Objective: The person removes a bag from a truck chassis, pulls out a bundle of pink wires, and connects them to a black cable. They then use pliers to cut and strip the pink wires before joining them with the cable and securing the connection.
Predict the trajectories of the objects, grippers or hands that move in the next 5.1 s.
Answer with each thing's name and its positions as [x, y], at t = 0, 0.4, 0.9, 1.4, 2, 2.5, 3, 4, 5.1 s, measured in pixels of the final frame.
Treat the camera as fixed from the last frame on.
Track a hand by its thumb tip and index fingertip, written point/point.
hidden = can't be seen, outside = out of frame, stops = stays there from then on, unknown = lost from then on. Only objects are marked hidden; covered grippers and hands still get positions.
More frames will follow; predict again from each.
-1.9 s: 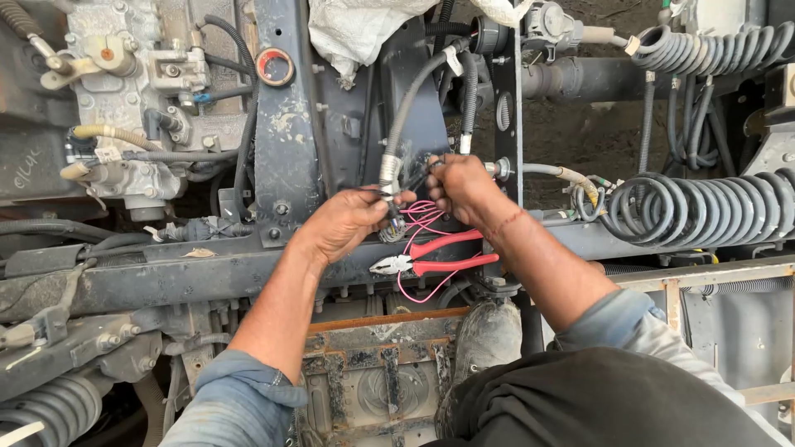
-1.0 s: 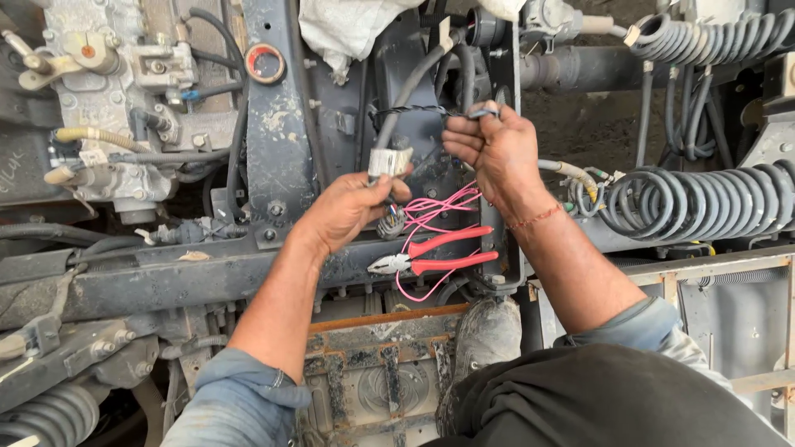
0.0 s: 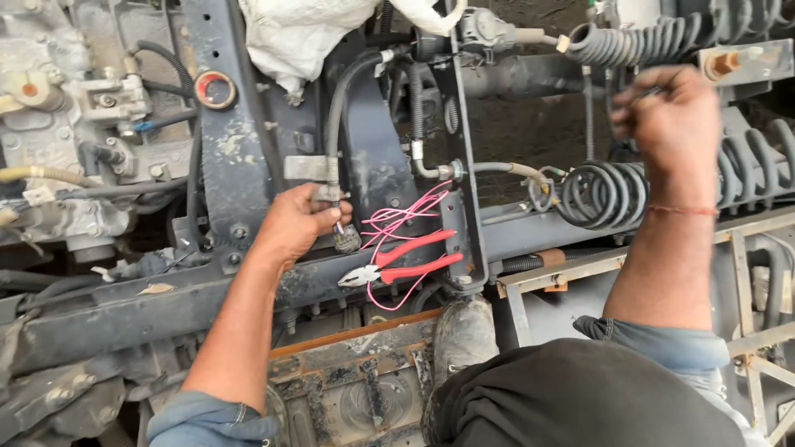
gray corrugated cable with connector: [333, 124] [330, 121] [327, 125] [323, 128] [319, 132] [311, 131] [301, 128] stops
thin black cable: hidden hidden hidden hidden [315, 223] [313, 202] [312, 180] [310, 186] [310, 187]
left hand: [339, 208]/[343, 192] [342, 211]/[336, 199] [339, 204]/[334, 203] [354, 193]/[335, 208] [282, 251]/[252, 264] [334, 234]/[322, 241] [327, 239]/[329, 230] [306, 244]/[307, 237] [302, 245]/[309, 240]
right hand: [644, 85]/[645, 67] [550, 121]/[553, 107] [373, 214]/[374, 203] [354, 221]/[364, 218] [354, 222]/[354, 228] [345, 222]/[349, 228] [340, 238]/[339, 234] [319, 212]/[326, 218] [317, 232]/[323, 226]

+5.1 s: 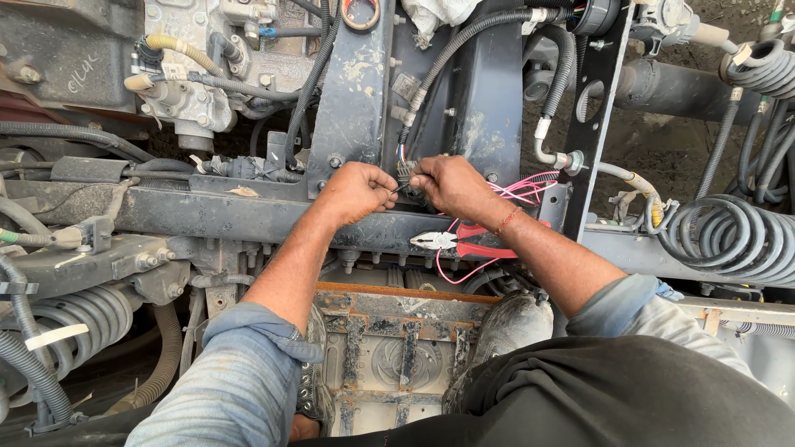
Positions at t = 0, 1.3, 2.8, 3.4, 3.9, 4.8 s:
left hand: [389, 190]/[394, 188] [400, 188]/[402, 185] [393, 199]/[392, 190] [392, 199]/[392, 191] [398, 186]/[401, 186] [406, 193]/[399, 188]
right hand: [412, 181]/[417, 177] [421, 161]/[415, 171] [415, 161]/[424, 180] [416, 160]/[409, 164] [430, 159]/[416, 157] [412, 182]/[417, 180]

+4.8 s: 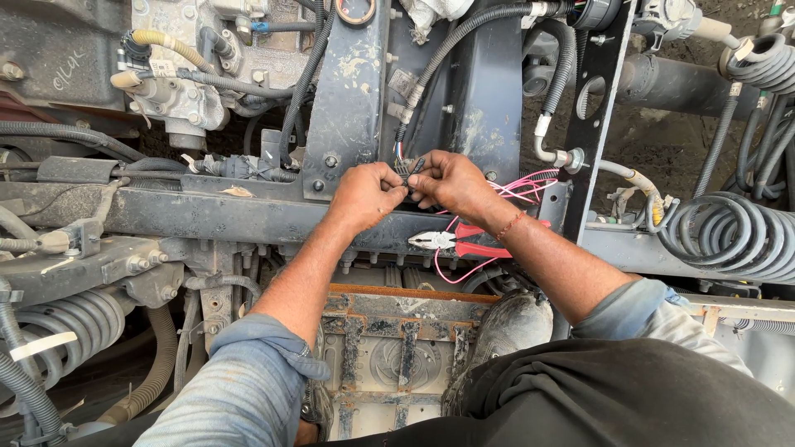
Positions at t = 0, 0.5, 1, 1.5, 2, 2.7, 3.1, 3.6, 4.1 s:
right hand: [409, 181]/[415, 178] [415, 173]/[413, 173] [414, 169]/[415, 170] [415, 174]/[413, 170] [413, 167]/[430, 188] [410, 167]/[414, 187] [412, 162]/[418, 189] [413, 164]/[415, 183] [424, 162]/[427, 178]

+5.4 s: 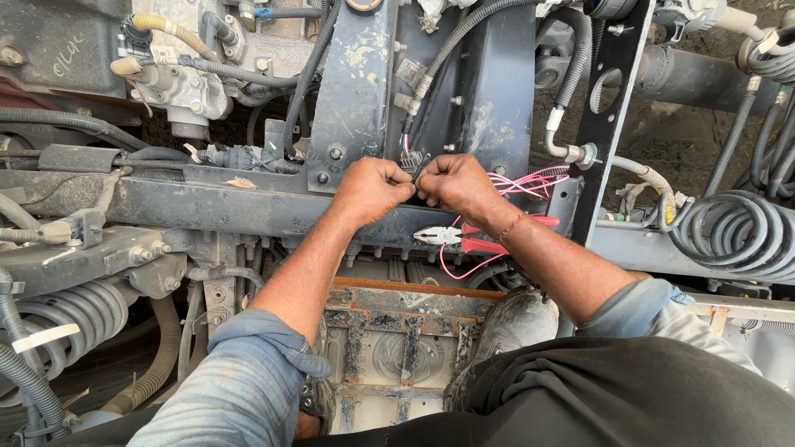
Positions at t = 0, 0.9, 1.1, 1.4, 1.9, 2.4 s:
gray corrugated cable with connector: [434, 65] [434, 65] [437, 62] [438, 56] [437, 56] [440, 41]
left hand: [408, 190]/[405, 184] [408, 185]/[407, 183] [409, 189]/[400, 181] [397, 179]/[402, 177] [403, 148]/[396, 153] [390, 136]/[385, 140]
right hand: [421, 183]/[420, 187] [412, 176]/[416, 186] [411, 177]/[417, 185] [405, 177]/[407, 185] [449, 134]/[457, 127] [370, 171]/[379, 157]

